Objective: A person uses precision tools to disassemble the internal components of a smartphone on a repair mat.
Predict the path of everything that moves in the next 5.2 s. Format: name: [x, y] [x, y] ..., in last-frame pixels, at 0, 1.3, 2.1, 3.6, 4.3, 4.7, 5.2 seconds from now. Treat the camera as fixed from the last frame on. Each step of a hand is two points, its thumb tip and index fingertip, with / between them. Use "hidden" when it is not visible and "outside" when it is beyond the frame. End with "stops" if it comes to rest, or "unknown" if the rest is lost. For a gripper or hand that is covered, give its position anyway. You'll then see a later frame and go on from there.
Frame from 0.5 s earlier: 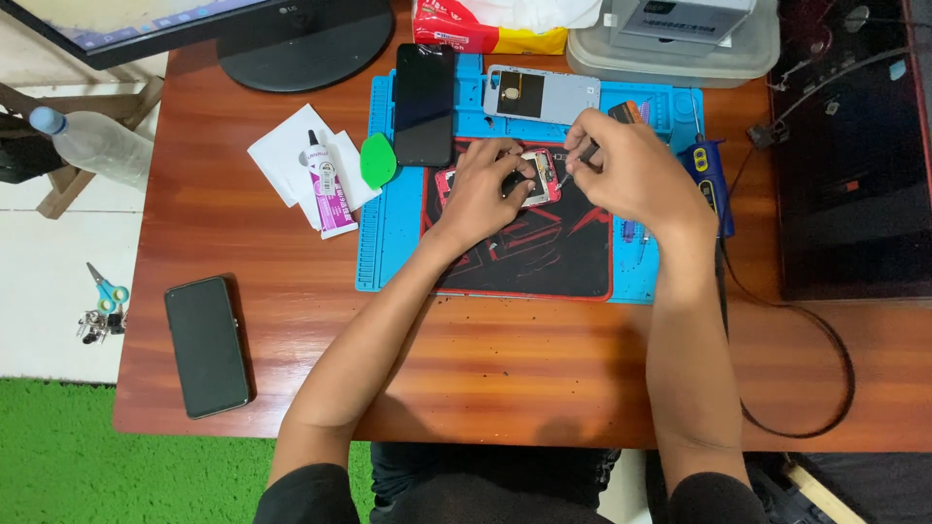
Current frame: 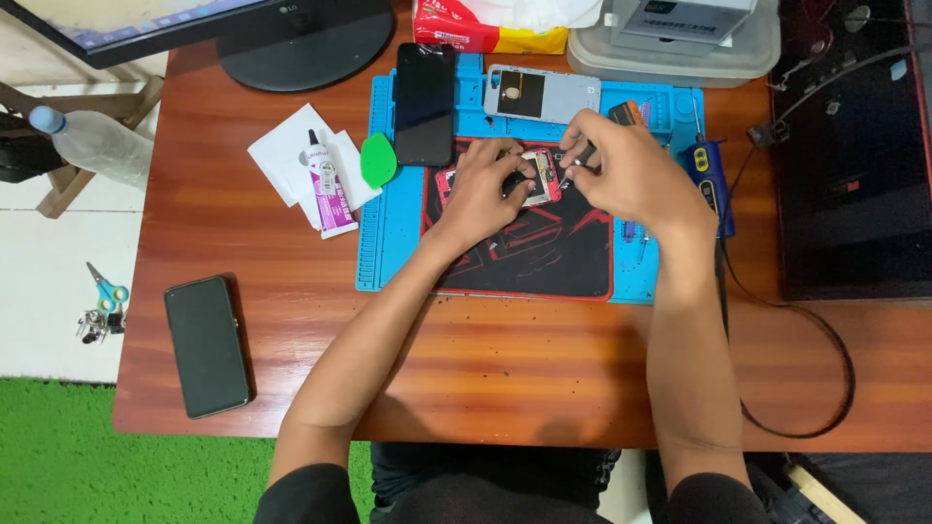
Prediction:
dark metal precision tweezers: [578, 163] [581, 157] [577, 147] [595, 133] stops
left hand: [529, 184]/[530, 177] [530, 186]/[529, 179] [539, 174]/[541, 166] [524, 159]/[529, 172] [525, 161]/[529, 171] [538, 174]/[538, 161] [536, 171]/[535, 172]
right hand: [573, 173]/[568, 149] [577, 166]/[581, 144] [562, 153]/[573, 139] [576, 132]/[592, 121] stops

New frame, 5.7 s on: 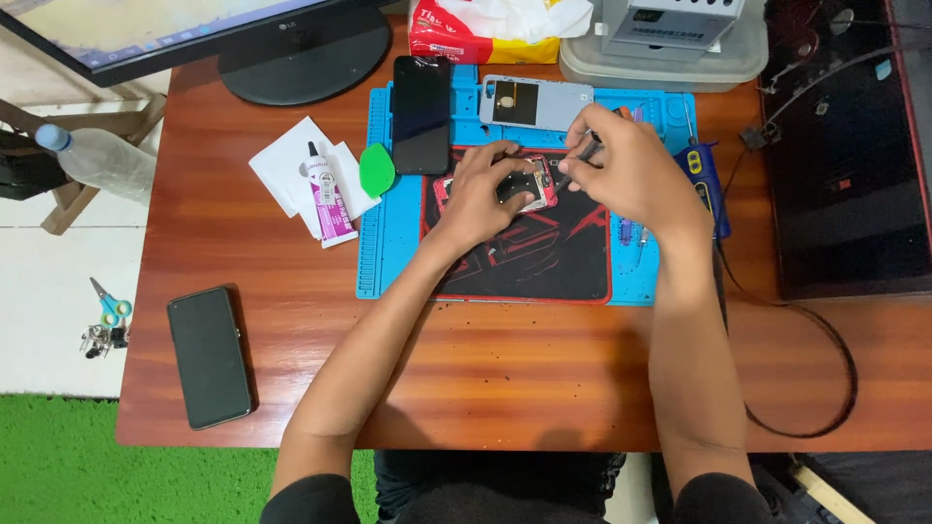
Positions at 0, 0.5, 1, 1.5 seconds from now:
right hand: [573, 167]/[569, 148] [566, 172]/[561, 151] [566, 174]/[565, 168] [572, 180]/[579, 174]

